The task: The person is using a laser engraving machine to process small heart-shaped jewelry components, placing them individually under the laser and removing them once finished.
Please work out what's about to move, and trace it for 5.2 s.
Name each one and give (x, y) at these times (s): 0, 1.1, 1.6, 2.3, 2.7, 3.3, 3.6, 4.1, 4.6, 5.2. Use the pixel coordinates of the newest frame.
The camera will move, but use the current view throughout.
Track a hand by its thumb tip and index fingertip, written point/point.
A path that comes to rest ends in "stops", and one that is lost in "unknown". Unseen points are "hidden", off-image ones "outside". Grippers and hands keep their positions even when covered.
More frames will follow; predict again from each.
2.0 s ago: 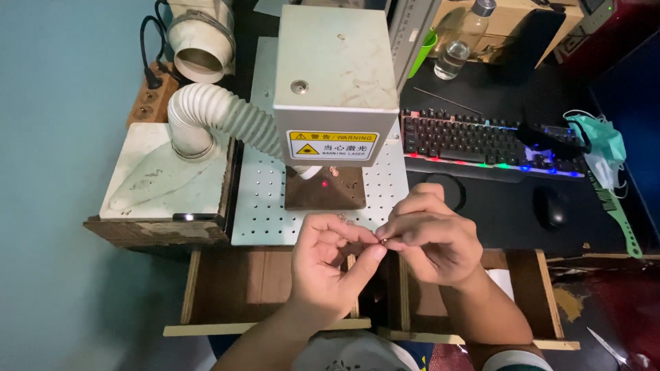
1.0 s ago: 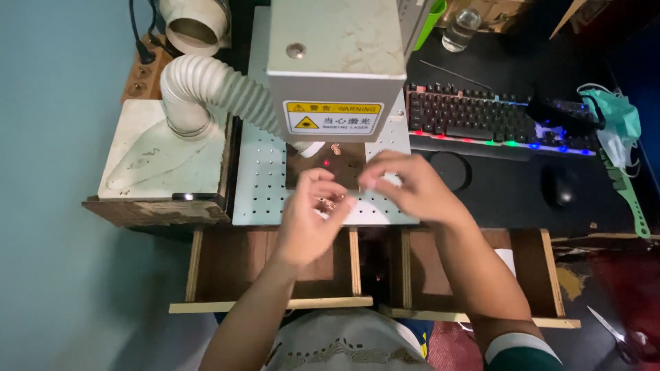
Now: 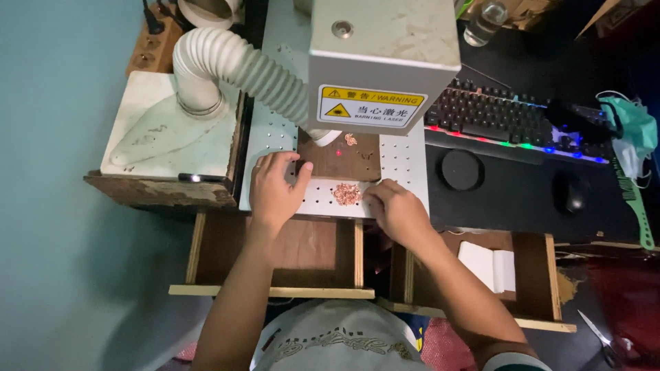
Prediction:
small copper heart charm: hidden (352, 191) (345, 172) (339, 156) (339, 157) hidden hidden hidden hidden hidden
flat brown wooden block: (338, 156) (338, 156) (338, 156) (330, 157) (330, 157) (325, 157) (327, 158) (323, 158) (321, 159) (315, 158)
left hand: (309, 165)/(297, 159) (349, 195)/(351, 190) (311, 162)/(308, 165) (328, 178)/(297, 144) (331, 179)/(299, 143) (331, 181)/(302, 144) (332, 178)/(302, 144) (326, 179)/(299, 142) (328, 180)/(298, 143) (322, 182)/(291, 141)
right hand: (371, 201)/(365, 195) (354, 191)/(352, 184) (349, 173)/(348, 166) (344, 153)/(338, 149) (347, 158)/(343, 157) (341, 162)/(344, 158) (344, 164)/(344, 161) (340, 162)/(341, 161) (337, 162)/(341, 163) (328, 163)/(332, 157)

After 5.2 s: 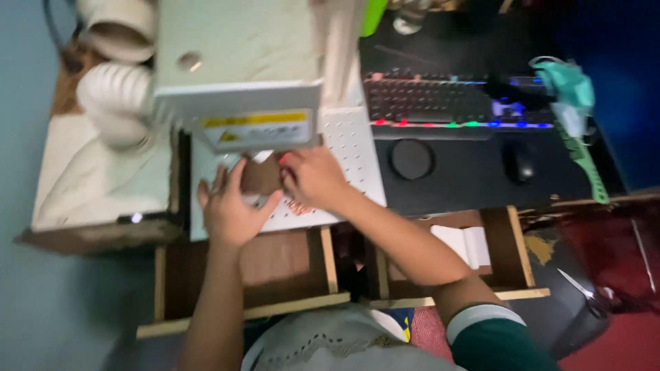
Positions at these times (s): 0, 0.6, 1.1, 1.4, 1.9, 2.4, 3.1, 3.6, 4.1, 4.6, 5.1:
flat brown wooden block: (270, 172) (277, 173) (280, 173) (279, 174) (278, 174) (276, 173) (277, 174) (276, 174) (274, 174) (278, 175) (286, 174)
right hand: (285, 175)/(288, 169) (311, 195)/(320, 154) (313, 196)/(326, 158) (314, 195)/(326, 158) (316, 196)/(327, 160) stops

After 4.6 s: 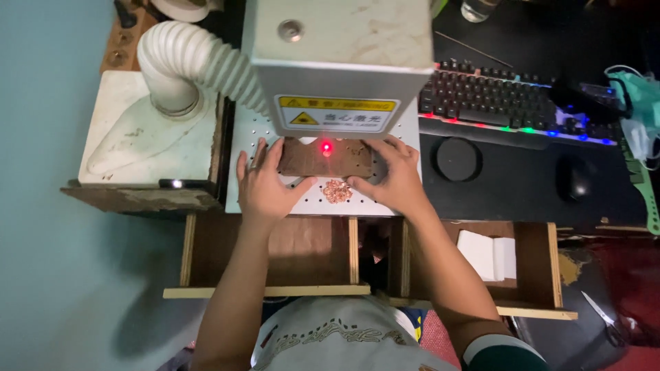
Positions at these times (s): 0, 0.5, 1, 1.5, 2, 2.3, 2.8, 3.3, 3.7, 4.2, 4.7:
small copper heart charm: (327, 153) (327, 153) (327, 153) (327, 153) (323, 151) (327, 164) (334, 194) (351, 222) (357, 234) (358, 230) (354, 214)
left hand: (315, 179)/(280, 137) (314, 178)/(281, 136) (315, 179)/(281, 136) (309, 169)/(273, 137) (290, 165)/(274, 148) (285, 171)/(281, 170) (338, 204)/(330, 184) (345, 227)/(346, 222) (354, 239)/(346, 221) (352, 235)/(340, 214) (353, 228)/(343, 205)
right hand: (351, 183)/(365, 141) (353, 184)/(368, 144) (364, 163)/(379, 136) (335, 142)/(328, 141) (328, 152)/(327, 155) (331, 168)/(332, 164) (338, 202)/(336, 197) (352, 225)/(350, 222) (355, 232)/(358, 232) (359, 226)/(359, 229) (357, 204)/(356, 207)

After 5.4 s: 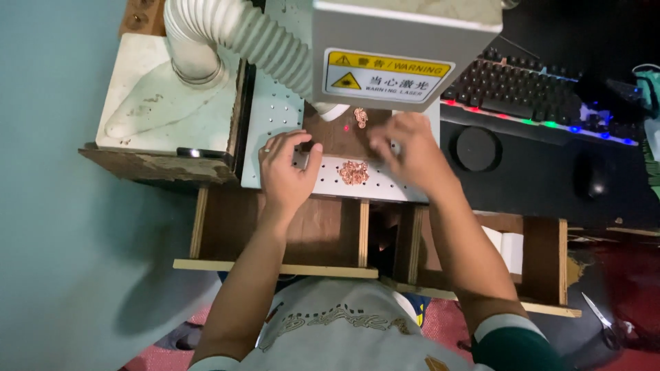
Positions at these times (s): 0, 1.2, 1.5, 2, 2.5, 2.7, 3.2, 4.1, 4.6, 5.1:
small copper heart charm: hidden (368, 161) (362, 169) (359, 172) (361, 173) (357, 166) (345, 149) (347, 136) stops
left hand: (318, 143)/(309, 138) (348, 164)/(344, 158) (362, 175)/(362, 168) (354, 172)/(357, 164) (357, 177)/(344, 145) (356, 174)/(338, 150) (306, 140)/(296, 131) (309, 144)/(303, 132) (307, 143)/(303, 131) (319, 155)/(298, 120)
right hand: (373, 141)/(370, 138) (371, 154)/(367, 152) (366, 167)/(364, 164) (362, 177)/(358, 176) (367, 168)/(360, 170) (363, 159)/(362, 163) (348, 144)/(348, 143) (361, 130)/(355, 126) (358, 139)/(352, 137) (381, 139)/(383, 109)

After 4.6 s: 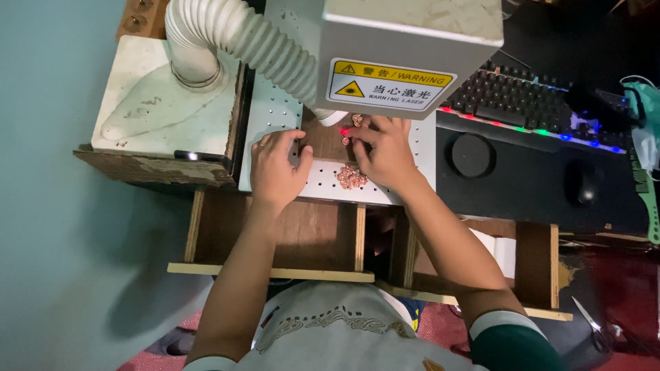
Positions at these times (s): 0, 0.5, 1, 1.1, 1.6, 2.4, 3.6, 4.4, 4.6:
left hand: (307, 148)/(302, 136) (318, 160)/(297, 125) (321, 161)/(299, 125) (319, 161)/(298, 124) (318, 162)/(298, 123) (320, 162)/(298, 124) (319, 162)/(296, 122) stops
right hand: (356, 144)/(351, 142) (379, 145)/(382, 116) (370, 172)/(386, 132) (367, 173)/(385, 132) (366, 172)/(384, 131) (367, 172)/(385, 133) (365, 172)/(386, 131) (364, 171)/(392, 126) (366, 171)/(392, 126)

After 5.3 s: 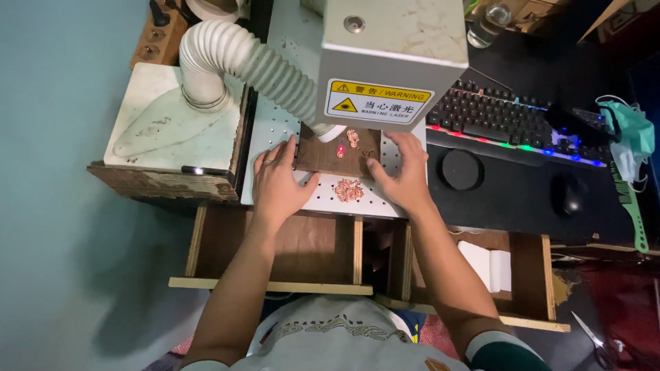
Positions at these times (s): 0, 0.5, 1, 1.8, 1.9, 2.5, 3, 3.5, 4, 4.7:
small copper heart charm: (340, 155) (338, 147) (351, 139) hidden hidden hidden hidden hidden hidden hidden
small copper heart charm: hidden hidden hidden hidden (356, 188) (358, 164) (347, 163) (343, 175) (353, 155) (341, 154)
left hand: (318, 175)/(293, 136) (319, 176)/(294, 136) (317, 177)/(292, 137) (318, 176)/(300, 138) (317, 175)/(300, 138) (310, 163)/(303, 151) (344, 166)/(344, 162) (339, 175)/(341, 174) (335, 168)/(333, 162) (319, 160)/(305, 145)
right hand: (370, 162)/(384, 134) (340, 158)/(338, 153) (357, 133)/(357, 129) (361, 194)/(358, 185) (362, 190)/(359, 185) (364, 161)/(359, 159) (346, 166)/(346, 157) (345, 177)/(339, 173) (354, 159)/(353, 156) (345, 152)/(344, 147)

